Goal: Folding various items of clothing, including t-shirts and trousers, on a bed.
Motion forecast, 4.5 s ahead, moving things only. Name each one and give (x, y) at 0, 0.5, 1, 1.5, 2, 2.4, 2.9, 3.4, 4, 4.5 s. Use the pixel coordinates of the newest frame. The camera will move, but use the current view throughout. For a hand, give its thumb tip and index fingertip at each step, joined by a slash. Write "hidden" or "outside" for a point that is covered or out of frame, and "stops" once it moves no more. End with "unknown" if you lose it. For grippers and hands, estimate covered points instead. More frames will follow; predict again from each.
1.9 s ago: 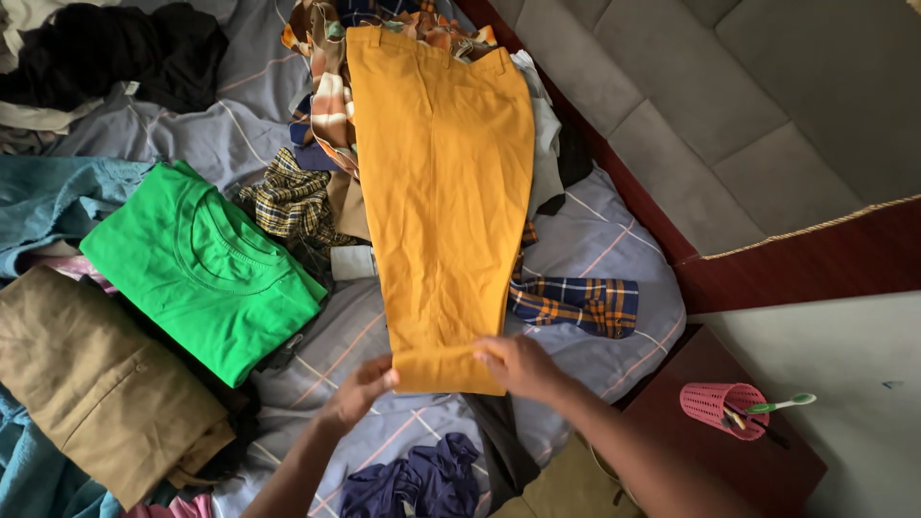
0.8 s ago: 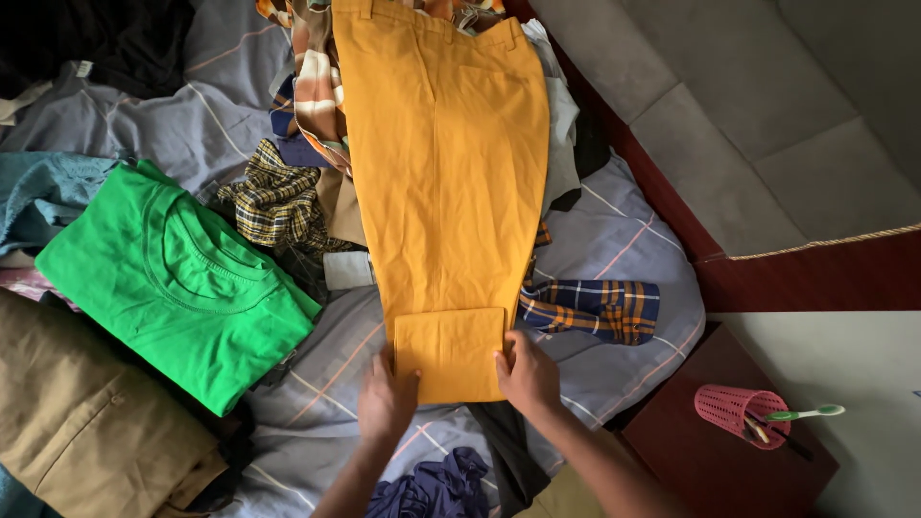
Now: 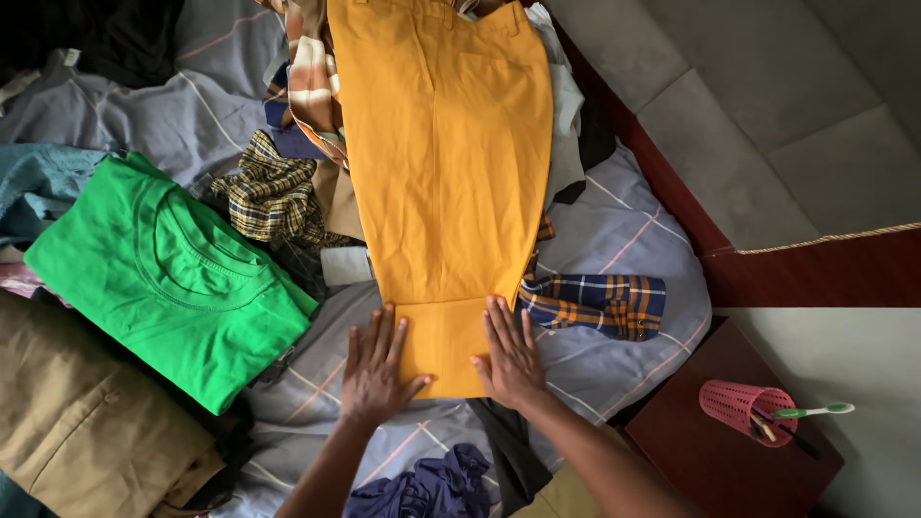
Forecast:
mustard yellow trousers: (442, 187) (439, 187) (438, 215) (446, 297) (452, 297) (456, 278) (445, 253) (456, 253) (450, 255) (448, 257)
left hand: (433, 382)/(402, 319) (443, 381)/(458, 337) (440, 435)/(448, 388) (445, 517)/(456, 481) (452, 517)/(470, 489) (453, 458)/(467, 437) (420, 403)/(421, 401) (426, 391)/(414, 391) (464, 395)/(446, 337) (455, 437)/(435, 365)
right hand: (475, 357)/(489, 309) (476, 381)/(464, 342) (485, 428)/(472, 398) (500, 499)/(491, 483) (578, 362)/(574, 356) (507, 492)/(503, 460) (494, 350)/(494, 337) (517, 377)/(522, 377) (471, 376)/(478, 331) (473, 425)/(479, 373)

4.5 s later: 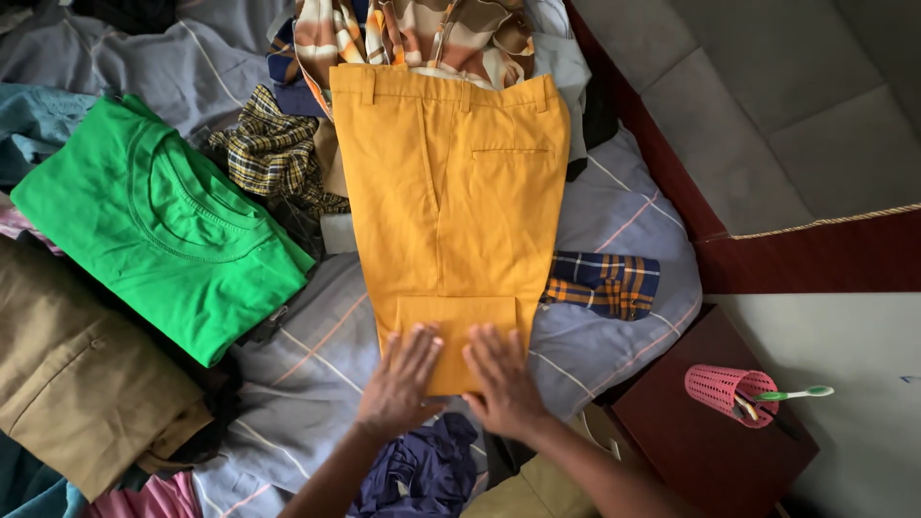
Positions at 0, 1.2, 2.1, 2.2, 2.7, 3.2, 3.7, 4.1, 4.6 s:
mustard yellow trousers: (450, 227) (445, 305) (451, 278) (449, 276) (446, 276) (444, 268) (448, 347) (452, 317) (450, 307)
left hand: (445, 403)/(429, 333) (452, 453)/(457, 417) (422, 332)/(400, 289) (455, 356)/(436, 306) (413, 362)/(384, 297) (432, 357)/(443, 316) (437, 424)/(454, 395) (418, 288)/(415, 263) (444, 346)/(428, 283)
right hand: (465, 390)/(474, 340) (491, 440)/(481, 421) (500, 306)/(516, 273) (475, 341)/(476, 302) (490, 339)/(504, 290) (476, 354)/(460, 322) (511, 401)/(486, 391) (496, 278)/(490, 272) (489, 310)/(494, 262)

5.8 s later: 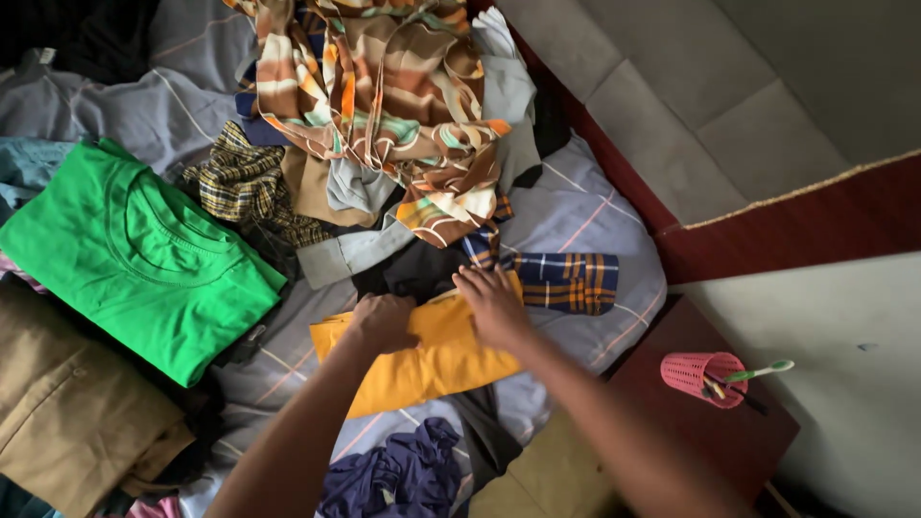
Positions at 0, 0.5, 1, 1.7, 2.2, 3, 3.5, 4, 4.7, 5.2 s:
mustard yellow trousers: (424, 350) (430, 391) (415, 392) (428, 402) (432, 410) (424, 372) (418, 362) (422, 363) (428, 371) (444, 357)
left hand: (421, 348)/(405, 312) (405, 410)/(411, 371) (383, 477)/(386, 436) (411, 416)/(382, 369) (431, 410)/(404, 365) (364, 404)/(367, 370) (411, 444)/(384, 401) (389, 400)/(350, 353) (380, 372)/(339, 331) (387, 358)/(369, 325)
right hand: (472, 308)/(461, 271) (500, 355)/(483, 356) (502, 409)/(476, 393) (439, 388)/(436, 343) (432, 397)/(434, 349) (499, 356)/(488, 341) (479, 405)/(480, 370) (467, 366)/(474, 315) (469, 344)/(470, 301) (468, 320)/(460, 288)

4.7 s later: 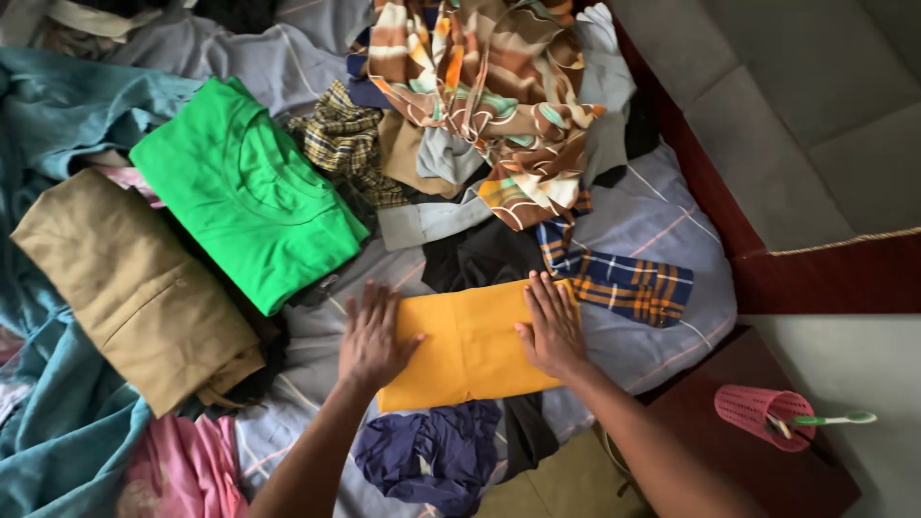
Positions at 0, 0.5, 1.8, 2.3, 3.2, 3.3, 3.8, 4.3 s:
mustard yellow trousers: (468, 345) (482, 336) (280, 496) (140, 301) (98, 284) (111, 283) (119, 293) (136, 301)
left hand: (425, 336)/(393, 288) (431, 325)/(417, 290) outside/(134, 516) outside (111, 242)/(57, 203) (122, 242)/(69, 205) (208, 269)/(145, 230) (454, 345)/(445, 302)
right hand: (516, 327)/(526, 285) (516, 304)/(512, 272) (339, 516)/(316, 484) (166, 322)/(191, 305) (109, 348)/(104, 282) (152, 363)/(138, 304) (250, 381)/(242, 334) (516, 301)/(518, 293)

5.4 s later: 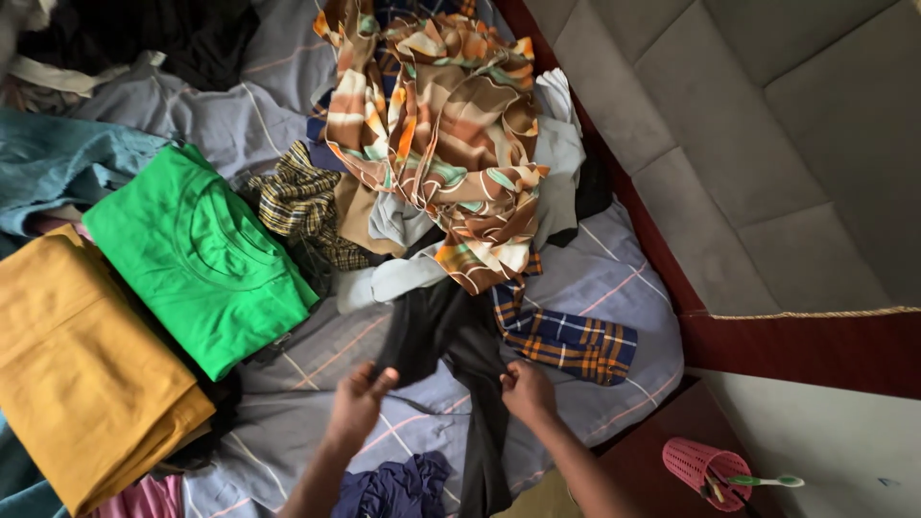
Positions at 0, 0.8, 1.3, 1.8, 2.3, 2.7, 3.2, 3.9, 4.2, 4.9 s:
black t-shirt: (449, 338) (467, 361) (458, 366) (448, 413) (582, 494) hidden hidden hidden outside hidden
left hand: (395, 373)/(395, 374) (454, 463)/(471, 444) (440, 393)/(426, 360) (415, 457)/(394, 390) (446, 407)/(375, 359) unknown
right hand: (502, 378)/(509, 373) (475, 405)/(473, 383) (448, 440)/(465, 423) outside/(499, 505) outside/(848, 480) unknown

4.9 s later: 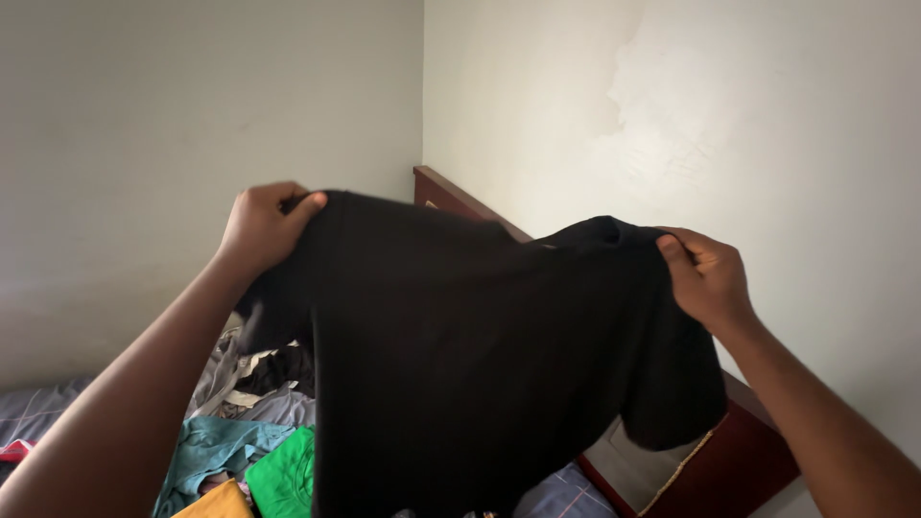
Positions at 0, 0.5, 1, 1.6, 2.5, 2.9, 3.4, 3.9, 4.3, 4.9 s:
black t-shirt: (482, 360) (479, 385) (465, 387) (502, 434) (443, 380) (439, 373) (487, 363) (500, 458) (464, 430) (429, 464)
left hand: (322, 198)/(310, 200) (304, 238)/(301, 238) (306, 306)/(299, 315) (549, 334)/(520, 326) (450, 238)/(442, 218) (371, 233)/(352, 223) (355, 292)/(328, 283) (297, 467)/(296, 441) (340, 347)/(335, 348) (408, 400)/(398, 367)
right hand: (658, 239)/(651, 238) (620, 285)/(627, 287) (659, 318)/(659, 327) (539, 295)/(528, 307) (543, 401)/(539, 386) (593, 322)/(596, 317) (639, 253)/(642, 250) (651, 424)/(660, 427) (615, 349)/(614, 348) (503, 403)/(507, 383)

